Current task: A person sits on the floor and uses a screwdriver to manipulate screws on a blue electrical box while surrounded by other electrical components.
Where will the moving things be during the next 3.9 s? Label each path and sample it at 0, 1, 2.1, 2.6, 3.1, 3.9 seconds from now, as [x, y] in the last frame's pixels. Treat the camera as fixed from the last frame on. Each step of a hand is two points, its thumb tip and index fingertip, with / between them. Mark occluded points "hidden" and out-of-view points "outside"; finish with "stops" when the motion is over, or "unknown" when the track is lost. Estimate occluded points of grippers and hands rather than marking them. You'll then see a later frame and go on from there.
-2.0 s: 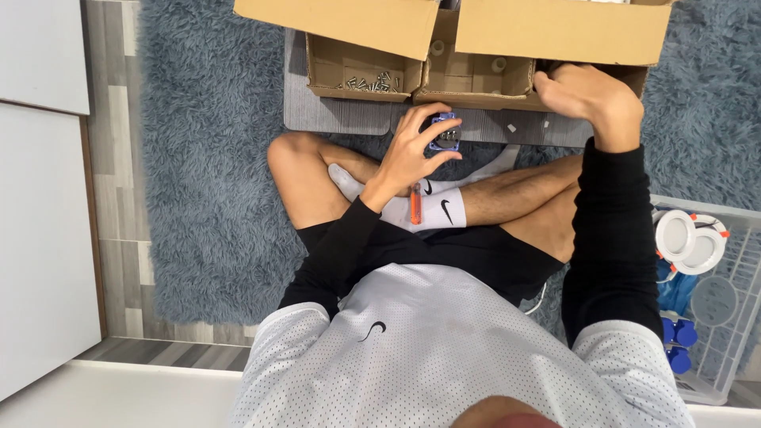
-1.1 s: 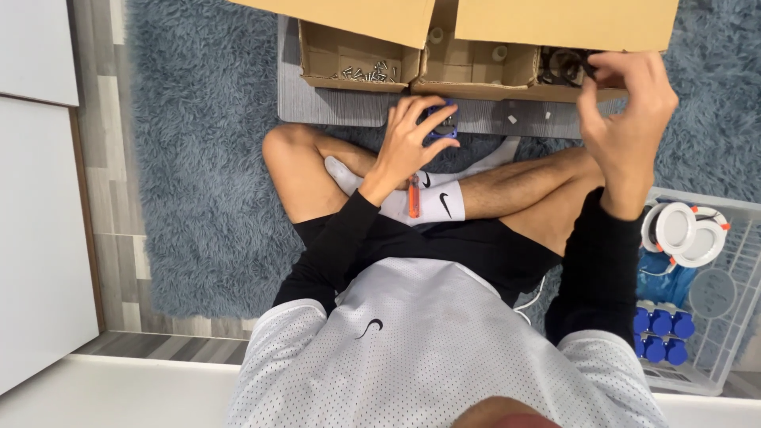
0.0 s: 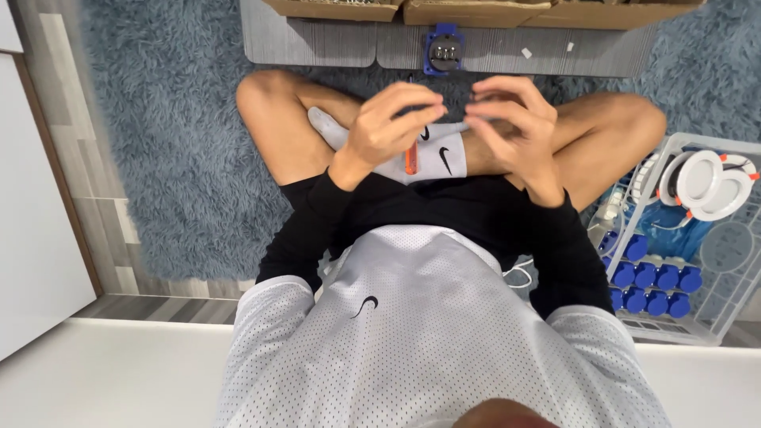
black rubber gasket: [455, 109] [448, 49] [444, 49] stops
left hand: [435, 112]/[441, 109] [429, 68]/[433, 64] [442, 70]/[426, 37] [444, 72]/[425, 29] [441, 78]/[422, 28] [442, 78]/[424, 27]
right hand: [464, 119]/[469, 107] [463, 63]/[466, 61] [459, 62]/[458, 60] [459, 63]/[459, 62] [456, 69]/[456, 69] [453, 67]/[456, 70]

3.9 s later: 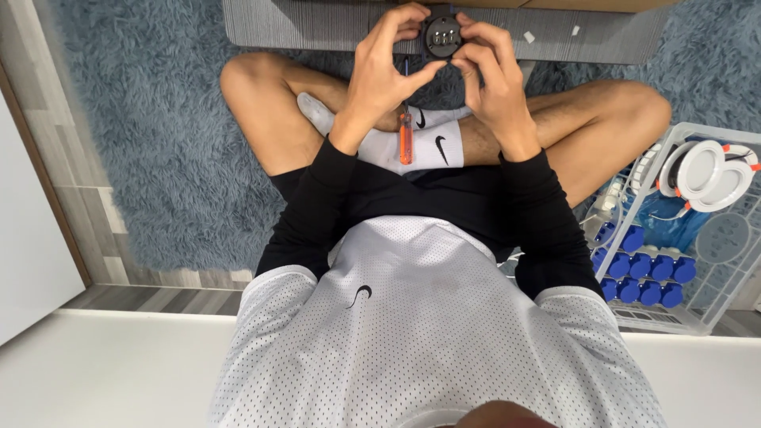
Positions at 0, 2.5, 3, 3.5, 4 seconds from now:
blue socket cover with black terminal core: [442, 37] [405, 93] [406, 102] [446, 132] [466, 136]
white electrical box base: hidden hidden [618, 64] [471, 120] [475, 130]
left hand: [441, 66]/[424, 13] [409, 102]/[394, 77] [412, 136]/[399, 74] [454, 157]/[446, 100] [466, 160]/[470, 114]
right hand: [453, 55]/[457, 58] outside [660, 72]/[631, 5] [448, 156]/[468, 88] [449, 160]/[458, 95]

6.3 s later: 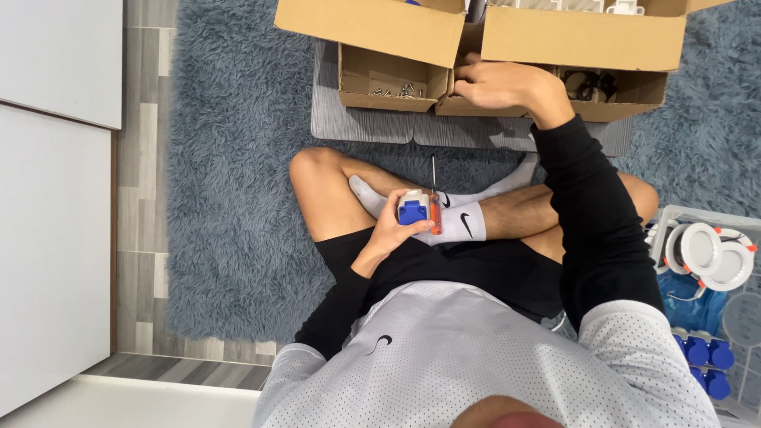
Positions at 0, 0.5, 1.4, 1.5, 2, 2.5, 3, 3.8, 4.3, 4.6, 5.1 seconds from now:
blue socket cover with black terminal core: [413, 213] [412, 216] [419, 211] [420, 211] [427, 216] [438, 224] [443, 229] [427, 196] [452, 142] [450, 138] [455, 135]
white electrical box base: [414, 200] [415, 201] [431, 199] [432, 198] [434, 201] [437, 204] [441, 208] [433, 184] [444, 150] [444, 145] [449, 145]
small white threaded plug: hidden [470, 75] [449, 205] [448, 204] [450, 207] [452, 206] [451, 201] [449, 191] hidden hidden hidden
orange-handled screwdriver: [435, 206] [435, 206] [435, 206] [435, 206] [435, 206] [435, 206] [435, 206] [435, 206] [428, 215] [469, 193] [584, 141]
left hand: [429, 226]/[415, 194] [428, 221]/[418, 187] [429, 212]/[420, 187] [430, 212]/[421, 189] [440, 224]/[433, 194] [452, 232]/[436, 197] [458, 240]/[444, 200] [442, 203]/[431, 175] [462, 165]/[445, 123] [461, 159]/[442, 118] [458, 159]/[441, 121]
right hand: [460, 84]/[461, 79] [466, 88]/[473, 74] [454, 211]/[450, 203] [452, 212]/[448, 205] [451, 214]/[451, 209] [448, 206]/[447, 205] [461, 190]/[450, 223] [459, 194]/[451, 212] [427, 226]/[420, 220] [464, 204]/[467, 186] [638, 132]/[678, 131]

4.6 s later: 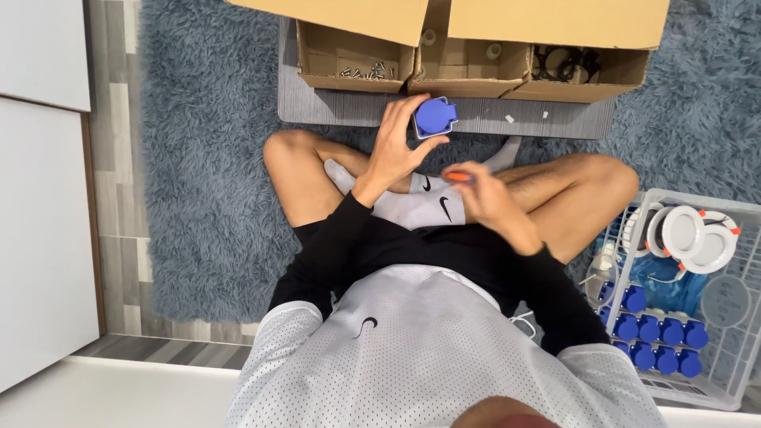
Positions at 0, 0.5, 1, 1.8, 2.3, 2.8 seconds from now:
orange-handled screwdriver: [454, 176] [575, 119] [442, 60] [509, 57] [529, 63] [531, 76]
small silver screw: hidden hidden hidden [383, 53] [380, 65] [382, 80]
left hand: [449, 140]/[429, 95] [446, 140]/[427, 99] [451, 143]/[424, 98] [386, 58]/[380, 32] [379, 75]/[375, 62] [379, 90]/[381, 73]
right hand: [452, 187]/[455, 168] [633, 108]/[675, 107] [447, 66]/[470, 39] [561, 51]/[594, 32] [589, 57]/[623, 36] [582, 75]/[627, 55]

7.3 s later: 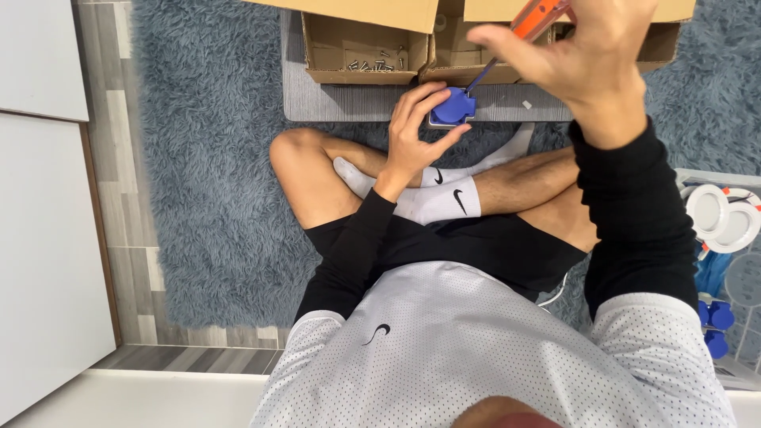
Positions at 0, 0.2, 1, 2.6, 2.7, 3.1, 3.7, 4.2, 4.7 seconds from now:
orange-handled screwdriver: [523, 26] [515, 38] [512, 45] [511, 41] [507, 44] [505, 41] [511, 36] [526, 57] [448, 54]
right hand: [474, 24]/outside [530, 40]/[537, 9] [527, 51]/[520, 21] [469, 46]/[524, 3] [502, 55]/[519, 11] [484, 50]/[523, 7] [488, 37]/outside [556, 51]/[611, 25] [448, 65]/[461, 28]

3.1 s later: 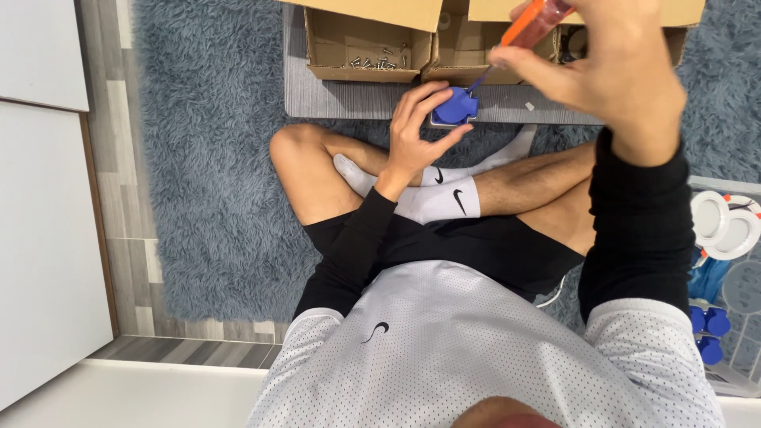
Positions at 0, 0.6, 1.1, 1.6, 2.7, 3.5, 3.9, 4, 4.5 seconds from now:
orange-handled screwdriver: [516, 38] [522, 33] [538, 55] [457, 50] [551, 143] [557, 175] [582, 139] [582, 121] [552, 100]
small silver screw: hidden hidden hidden hidden [412, 141] [423, 180] [456, 152] [460, 140] [459, 126]
left hand: [469, 127]/[449, 92] [468, 128]/[448, 93] [473, 132]/[454, 97] [474, 130]/[458, 96] [415, 150]/[407, 135] [424, 187]/[422, 178] [466, 171]/[454, 125] [472, 155]/[461, 111] [469, 128]/[462, 107]
right hand: [494, 47]/[536, 4] [499, 34]/outside [569, 50]/[627, 25] [456, 61]/[472, 23] [587, 146]/[639, 123] [581, 178]/[646, 151] [614, 136]/[675, 133] [610, 119]/[668, 112] [548, 104]/[633, 68]

